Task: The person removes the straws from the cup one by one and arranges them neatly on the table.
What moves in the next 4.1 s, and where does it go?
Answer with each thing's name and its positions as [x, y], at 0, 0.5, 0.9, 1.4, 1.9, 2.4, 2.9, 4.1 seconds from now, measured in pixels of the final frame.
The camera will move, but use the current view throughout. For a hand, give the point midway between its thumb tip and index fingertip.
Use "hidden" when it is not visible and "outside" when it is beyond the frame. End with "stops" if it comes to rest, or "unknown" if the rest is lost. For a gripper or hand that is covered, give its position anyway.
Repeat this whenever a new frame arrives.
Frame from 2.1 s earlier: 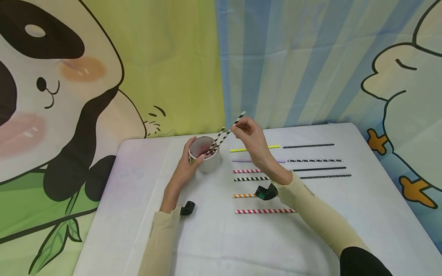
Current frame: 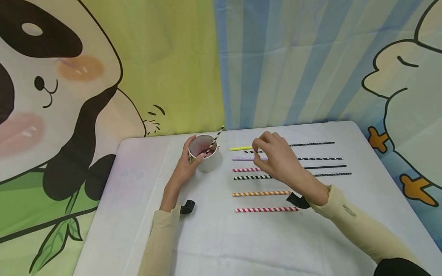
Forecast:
black-and-white striped straw: [263, 153] [273, 157] [279, 162] [290, 169] [303, 177] [316, 184] [325, 187] [324, 188]
right hand: [257, 154] [268, 158] [275, 162] [284, 171] [292, 179] [303, 182] [309, 186] [310, 191]

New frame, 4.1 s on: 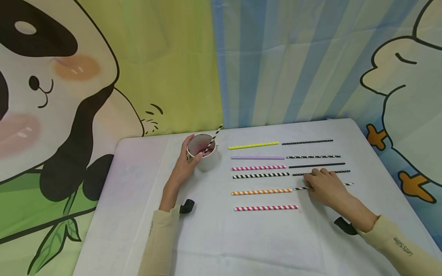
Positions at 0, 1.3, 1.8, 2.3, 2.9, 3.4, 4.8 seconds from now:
right hand: [309, 189] [298, 171] [283, 162] [271, 155] [254, 147] [239, 144] [213, 139]

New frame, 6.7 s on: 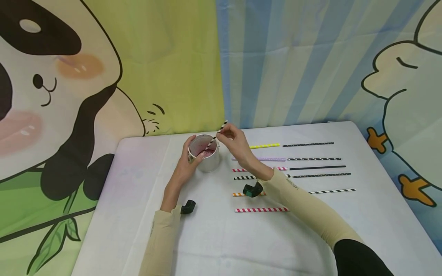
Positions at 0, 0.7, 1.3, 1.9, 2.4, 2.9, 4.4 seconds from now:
black-and-white striped straw: [215, 138] [220, 129] [237, 125] [249, 130] [256, 141] [269, 152] [324, 198]
right hand: [216, 135] [224, 126] [242, 123] [253, 128] [258, 138] [267, 151] [308, 198]

